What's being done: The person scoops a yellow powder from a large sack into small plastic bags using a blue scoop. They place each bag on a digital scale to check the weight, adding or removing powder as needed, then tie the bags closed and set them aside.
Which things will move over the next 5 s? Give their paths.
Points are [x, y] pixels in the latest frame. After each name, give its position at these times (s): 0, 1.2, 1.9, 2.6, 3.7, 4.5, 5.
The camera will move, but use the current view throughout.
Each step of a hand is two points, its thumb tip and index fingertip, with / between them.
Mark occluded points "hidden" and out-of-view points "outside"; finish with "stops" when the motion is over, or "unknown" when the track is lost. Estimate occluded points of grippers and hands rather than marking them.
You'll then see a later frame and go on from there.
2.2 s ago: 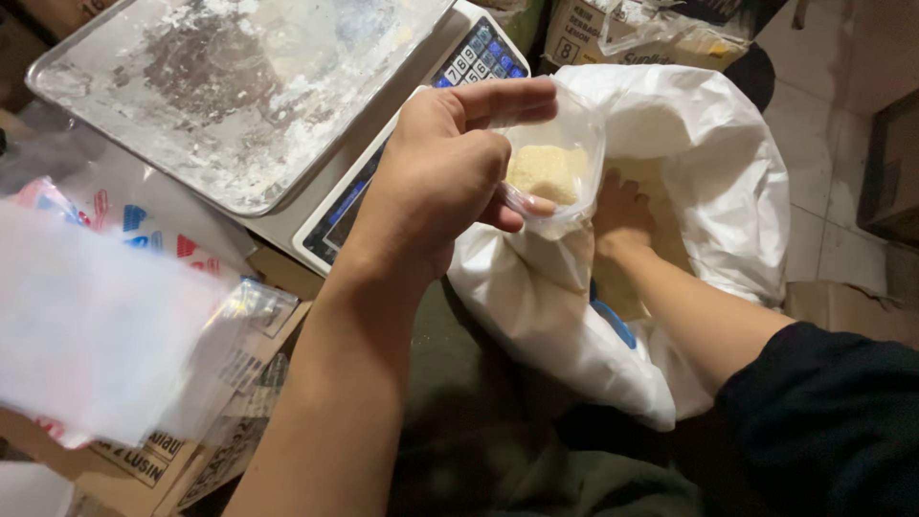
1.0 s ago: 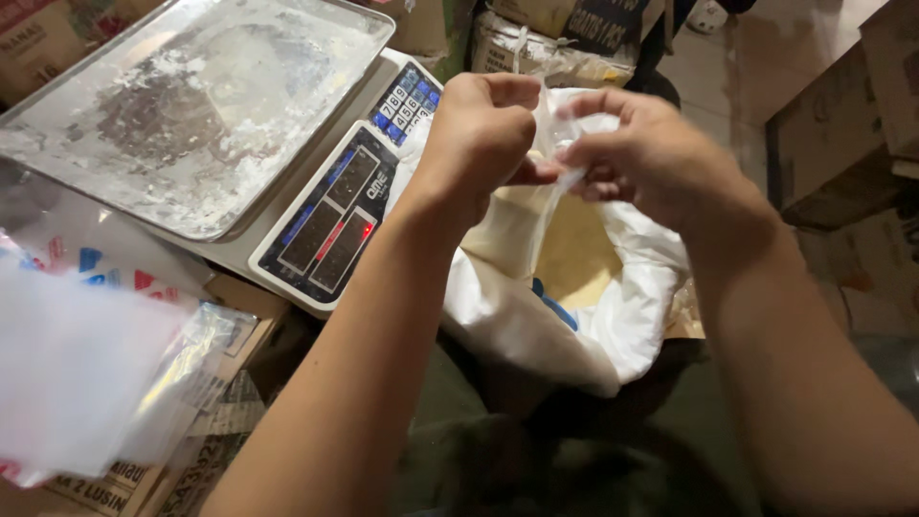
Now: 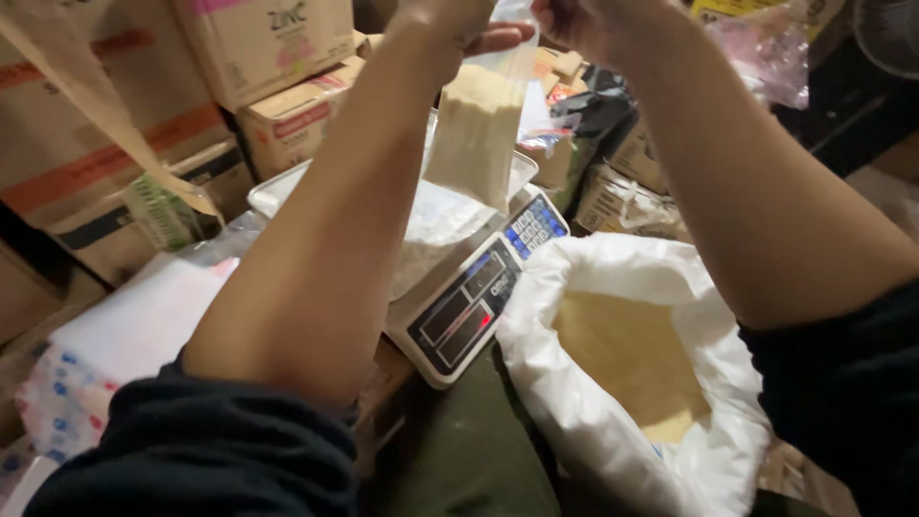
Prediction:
small clear plastic bag of yellow powder: [477, 129] [430, 180] [423, 200] [418, 198] [424, 210] stops
left hand: outside [419, 159]/[409, 138] [424, 237]/[409, 211] [422, 241]/[412, 210] [415, 258]/[426, 241] [412, 258]/[427, 242] [407, 258]/[423, 241]
right hand: outside [447, 131]/[440, 110] [453, 216]/[460, 205] [480, 225]/[473, 208] [637, 399]/[653, 405] [614, 415]/[634, 408] [623, 399]/[630, 411]

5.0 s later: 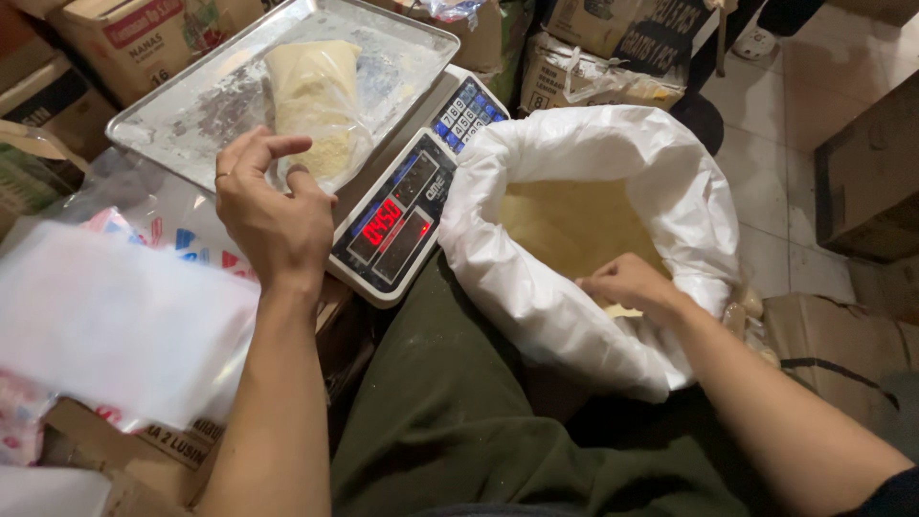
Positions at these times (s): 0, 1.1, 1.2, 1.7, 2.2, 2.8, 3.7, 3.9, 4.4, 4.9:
blue plastic scoop: hidden [578, 220] [576, 209] [477, 186] [349, 184] [329, 140] [330, 145] [317, 148] [362, 176] [621, 201]
left hand: [292, 172]/[307, 147] [289, 192]/[300, 173] [292, 191]/[303, 171] [277, 183]/[259, 164] [274, 175]/[264, 161] [276, 175]/[260, 154] [304, 185]/[247, 154] [303, 184]/[247, 153] [304, 192]/[246, 155] [299, 190]/[242, 153]
right hand: [581, 286]/[589, 296] [617, 243]/[610, 262] [620, 233]/[612, 253] [549, 202]/[543, 227] [423, 195]/[430, 224] [392, 182]/[374, 168] [387, 221]/[374, 172] [389, 230]/[367, 172] [442, 252]/[422, 209] [630, 263]/[632, 241]

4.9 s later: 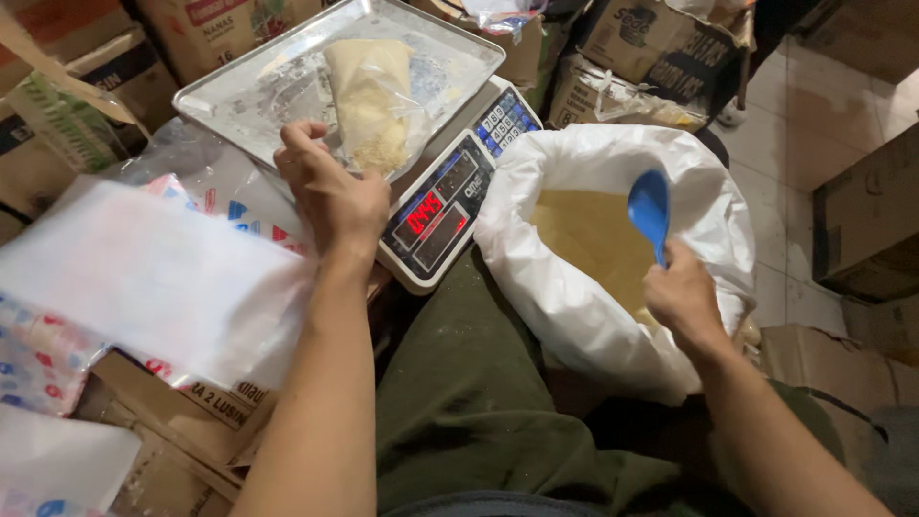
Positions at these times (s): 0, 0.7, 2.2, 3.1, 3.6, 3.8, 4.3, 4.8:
blue plastic scoop: [650, 211] [599, 286] [577, 256] [613, 200] [473, 169] [424, 170] [391, 128] [387, 111]
left hand: [362, 172]/[318, 132] [375, 149]/[343, 114] [571, 297]/[566, 279] [449, 212]/[439, 172] [350, 164]/[326, 134] [342, 157]/[338, 148] [354, 153]/[348, 148] [360, 158]/[340, 139]
right hand: [657, 269]/[658, 250] [606, 299]/[616, 302] [616, 278]/[610, 285] [669, 227]/[662, 238] [559, 174]/[556, 189] [494, 166]/[496, 184] [439, 119]/[449, 129] [431, 117]/[436, 130]

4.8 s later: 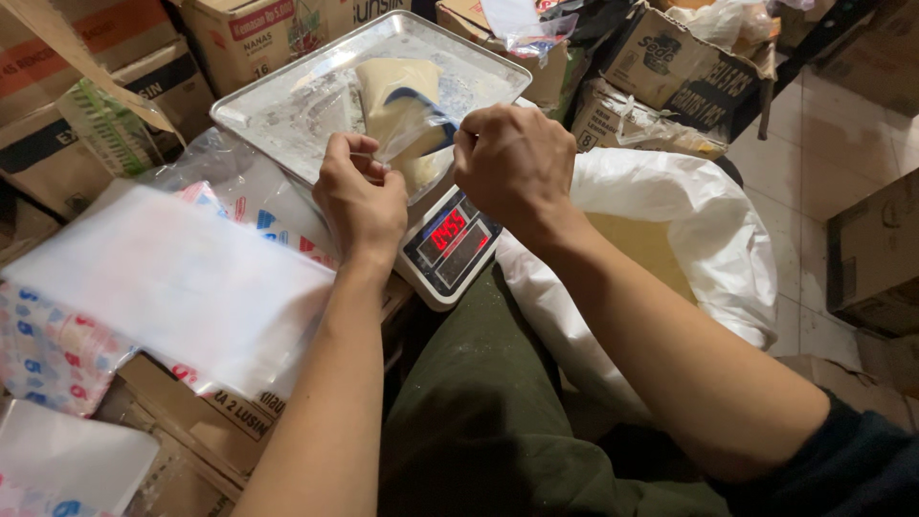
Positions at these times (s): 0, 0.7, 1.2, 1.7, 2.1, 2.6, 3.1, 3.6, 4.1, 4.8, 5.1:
blue plastic scoop: [421, 125] [430, 130] [447, 159] [502, 164] [555, 182] [536, 200] [570, 224] [632, 303] [624, 307] hidden hidden
left hand: [389, 169]/[371, 150] [386, 174]/[367, 146] [383, 178]/[366, 149] [390, 182]/[370, 154] [389, 186]/[366, 155] [388, 184]/[372, 165] [383, 182]/[369, 165] [406, 184]/[394, 164] [403, 190]/[395, 172] [441, 209]/[437, 191] [434, 189]/[428, 159]
right hand: [463, 133]/[467, 146] [472, 148]/[475, 159] [508, 177]/[505, 190] [587, 193]/[577, 205] [652, 199]/[640, 207] [629, 208]/[618, 216] [666, 230]/[653, 236] [678, 315]/[677, 316] [656, 339]/[649, 318] [605, 263]/[601, 243] [500, 187]/[514, 157]

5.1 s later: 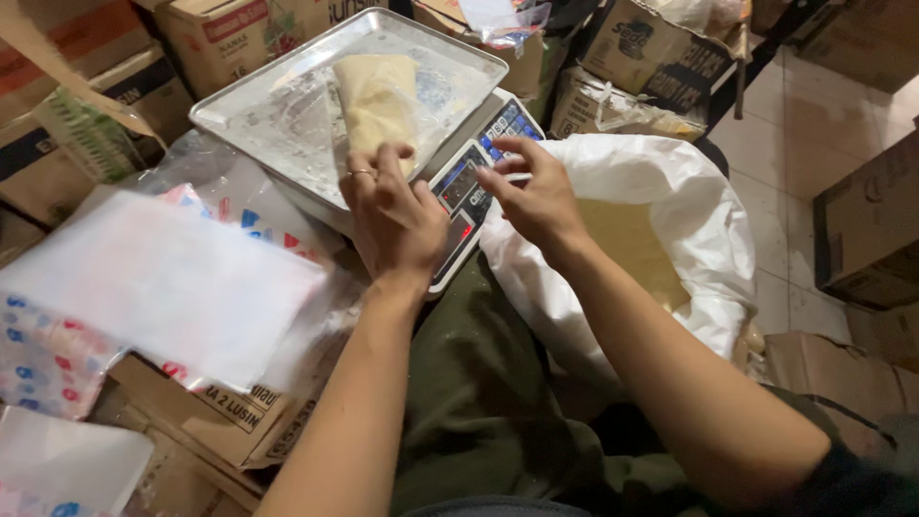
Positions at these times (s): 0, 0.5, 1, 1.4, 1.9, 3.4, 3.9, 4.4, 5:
small clear plastic bag of yellow powder: [378, 111] [380, 108] [396, 99] [396, 47] [513, 83] [525, 255] [517, 261] [522, 275] [541, 290]
left hand: [414, 179]/[405, 149] [382, 149]/[367, 140] [347, 53]/[331, 43] outside outside [571, 116]/[551, 120] [558, 119]/[547, 121] [575, 142]/[565, 148] [584, 245]/[555, 209]
right hand: [479, 175]/[493, 145] [415, 164]/[437, 133] [434, 83]/[428, 43] outside outside [679, 104]/[654, 102] [530, 199]/[569, 197] [529, 193]/[547, 194] [543, 144]/[578, 183]

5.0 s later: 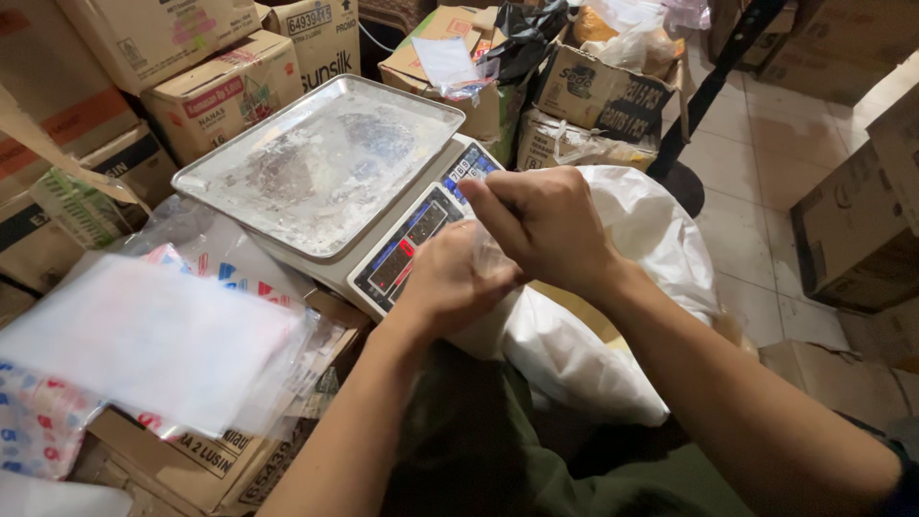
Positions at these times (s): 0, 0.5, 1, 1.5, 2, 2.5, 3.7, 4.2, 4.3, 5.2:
small clear plastic bag of yellow powder: [484, 316] [496, 314] [484, 311] [480, 307] [490, 312] [486, 296] [486, 292] [508, 281] [539, 274] [496, 232]
left hand: [527, 272]/[503, 241] [529, 239]/[534, 267] [508, 250]/[521, 258] [522, 209]/[499, 231] [517, 214]/[501, 233] [534, 217]/[546, 224] [510, 244]/[507, 230] [540, 244]/[548, 238] [586, 221]/[589, 215] [505, 188]/[512, 181]
right hand: [467, 188]/[507, 217] [631, 103]/[614, 142] [512, 204]/[477, 207] [521, 189]/[507, 211] [515, 211]/[498, 241] [556, 126]/[552, 151] [533, 223]/[538, 230] [600, 237]/[588, 255] [631, 216]/[596, 227] [521, 208]/[516, 212]

